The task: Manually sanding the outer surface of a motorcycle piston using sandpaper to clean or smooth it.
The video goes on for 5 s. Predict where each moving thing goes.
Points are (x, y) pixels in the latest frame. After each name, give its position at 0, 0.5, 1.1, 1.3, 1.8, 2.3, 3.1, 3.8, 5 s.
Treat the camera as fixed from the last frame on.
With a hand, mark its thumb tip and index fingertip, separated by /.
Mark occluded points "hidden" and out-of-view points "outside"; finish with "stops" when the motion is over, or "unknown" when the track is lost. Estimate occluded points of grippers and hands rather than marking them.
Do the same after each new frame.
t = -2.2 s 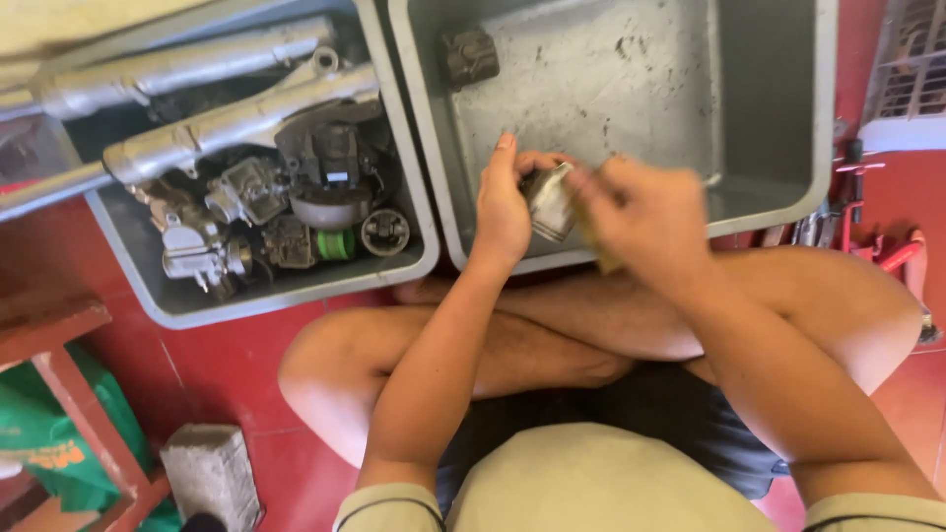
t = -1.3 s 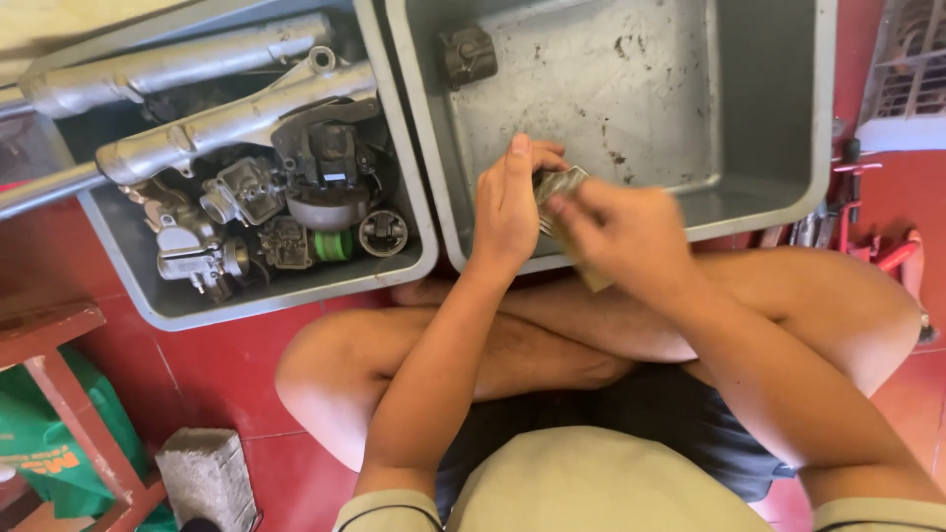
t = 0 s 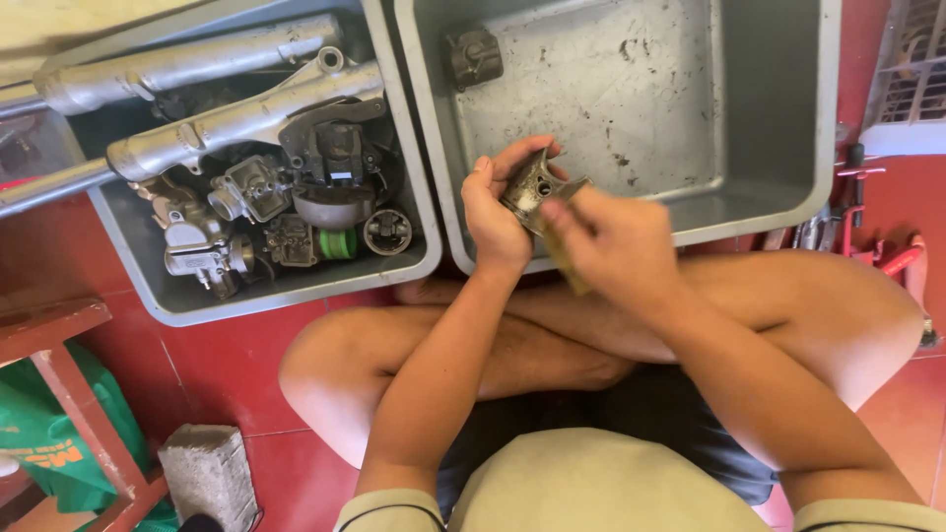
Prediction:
folded tan sandpaper: (563, 256) (566, 258) (585, 220) (582, 240) stops
right hand: (547, 208)/(583, 243) (549, 209)/(590, 242) (578, 158)/(620, 210) (568, 177)/(606, 216) (553, 183)/(595, 220) (561, 183)/(598, 221) stops

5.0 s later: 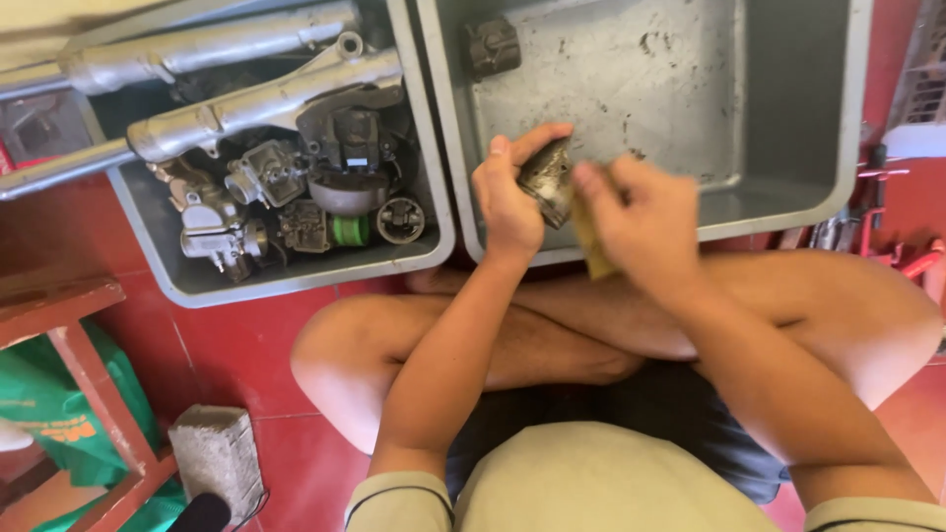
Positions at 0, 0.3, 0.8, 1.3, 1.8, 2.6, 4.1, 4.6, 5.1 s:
silver metal piston: (547, 182) (551, 185) (545, 186) (520, 176) (506, 193) (457, 247) (526, 234) (533, 219) (525, 216)
folded tan sandpaper: (588, 232) (593, 212) (597, 207) (674, 192) (632, 220) (514, 311) (619, 239) (568, 265) (567, 252)
left hand: (501, 145)/(571, 134) (490, 137)/(564, 127) (477, 144)/(542, 128) (464, 139)/(523, 124) (456, 154)/(494, 152) (413, 230)/(435, 199) (474, 185)/(518, 174) (482, 178)/(518, 167) (487, 184)/(525, 165)
right hand: (579, 171)/(615, 215) (593, 147)/(627, 204) (595, 147)/(631, 199) (693, 126)/(692, 171) (631, 148)/(654, 205) (498, 289)/(532, 292) (616, 172)/(629, 208) (556, 221)/(587, 243) (561, 207)/(594, 234)

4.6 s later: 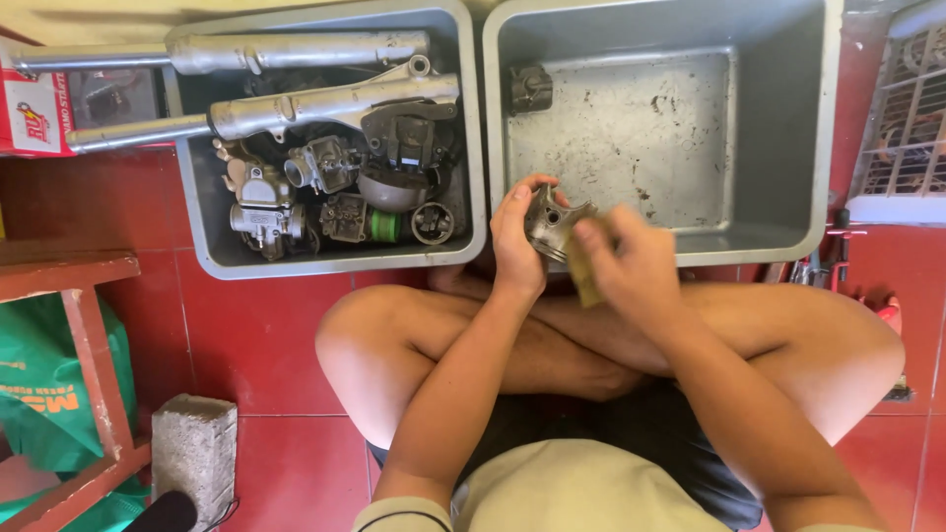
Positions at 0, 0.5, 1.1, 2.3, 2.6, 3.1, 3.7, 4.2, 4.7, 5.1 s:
folded tan sandpaper: (584, 266) (584, 254) (559, 277) (598, 242) (591, 253) (597, 241) (591, 266) (604, 260) (599, 246) (572, 278)
left hand: (519, 185)/(549, 181) (523, 189)/(556, 179) (520, 191)/(555, 179) (531, 188)/(562, 177) (530, 189)/(561, 177) (529, 194)/(558, 182) (536, 195)/(568, 183) (539, 192)/(581, 185) (505, 182)/(557, 177) (511, 184)/(562, 178)
right hand: (578, 226)/(601, 250) (585, 214)/(608, 242) (543, 247)/(576, 272) (599, 199)/(623, 240) (592, 208)/(612, 238) (598, 198)/(622, 240) (580, 224)/(607, 251) (604, 216)/(624, 244) (601, 205)/(623, 243) (553, 241)/(587, 270)

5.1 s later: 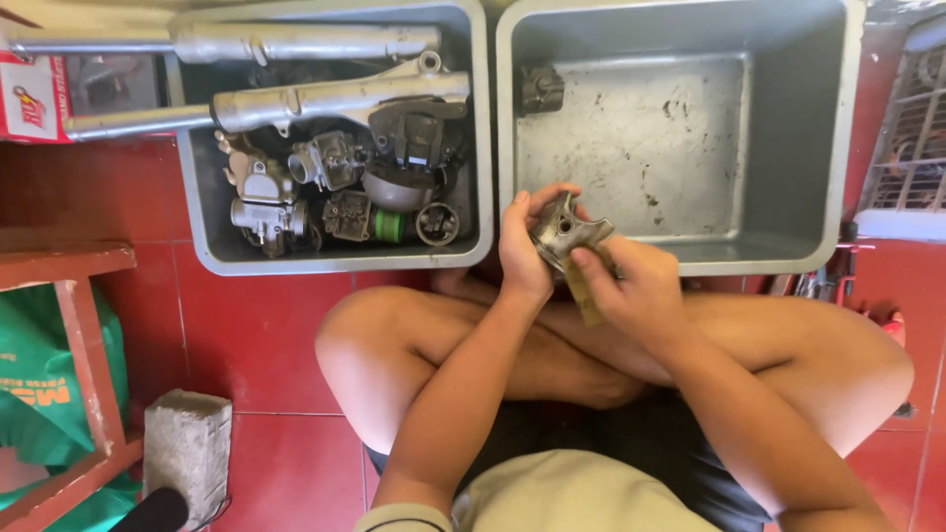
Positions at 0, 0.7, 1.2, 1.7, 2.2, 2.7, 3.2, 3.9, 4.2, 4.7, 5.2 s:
silver metal piston: (565, 232) (572, 230) (584, 236) (563, 230) (557, 221) (576, 216) (566, 228) (567, 227) (569, 232) (569, 235) (583, 245)
folded tan sandpaper: (582, 288) (594, 287) (641, 258) (653, 264) (563, 318) (594, 335) (599, 282) (593, 283) (582, 288) (594, 274) (615, 269)
left hand: (521, 189)/(573, 185) (538, 195)/(579, 189) (550, 199)/(589, 194) (517, 184)/(571, 182) (529, 189)/(565, 179) (548, 194)/(572, 165) (538, 194)/(568, 170) (542, 195)/(576, 179) (535, 203)/(576, 185) (542, 197)/(563, 177) (553, 202)/(574, 184)
right hand: (564, 250)/(598, 280) (580, 250)/(613, 275) (651, 208)/(666, 250) (662, 212)/(677, 257) (560, 322)/(595, 320) (580, 318)/(608, 327) (598, 242)/(618, 267) (591, 240)/(606, 272) (582, 245)/(603, 277) (597, 228)/(619, 258) (619, 221)/(640, 260)

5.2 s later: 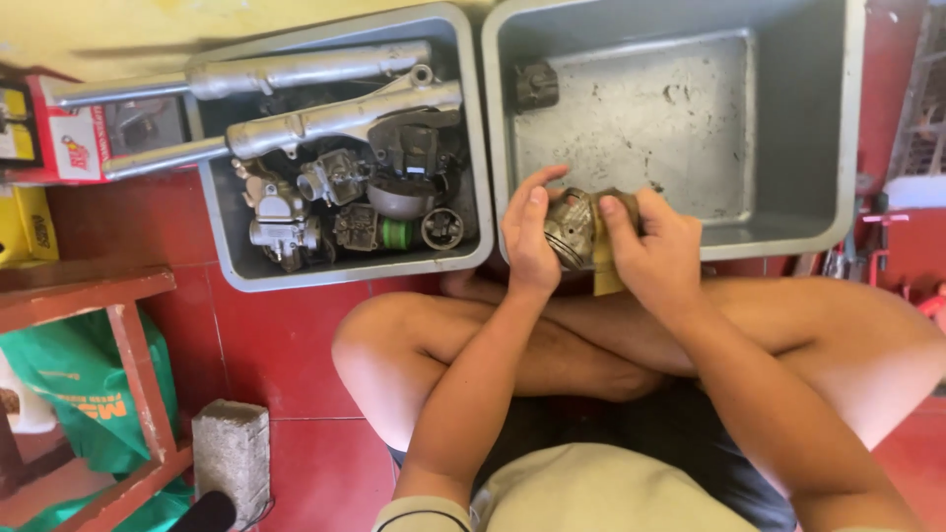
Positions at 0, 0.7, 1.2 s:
silver metal piston: (571, 228) (576, 209) (572, 202)
folded tan sandpaper: (606, 250) (594, 277) (584, 267)
right hand: (606, 200)/(631, 239) (585, 239)/(617, 261) (576, 226)/(609, 259)

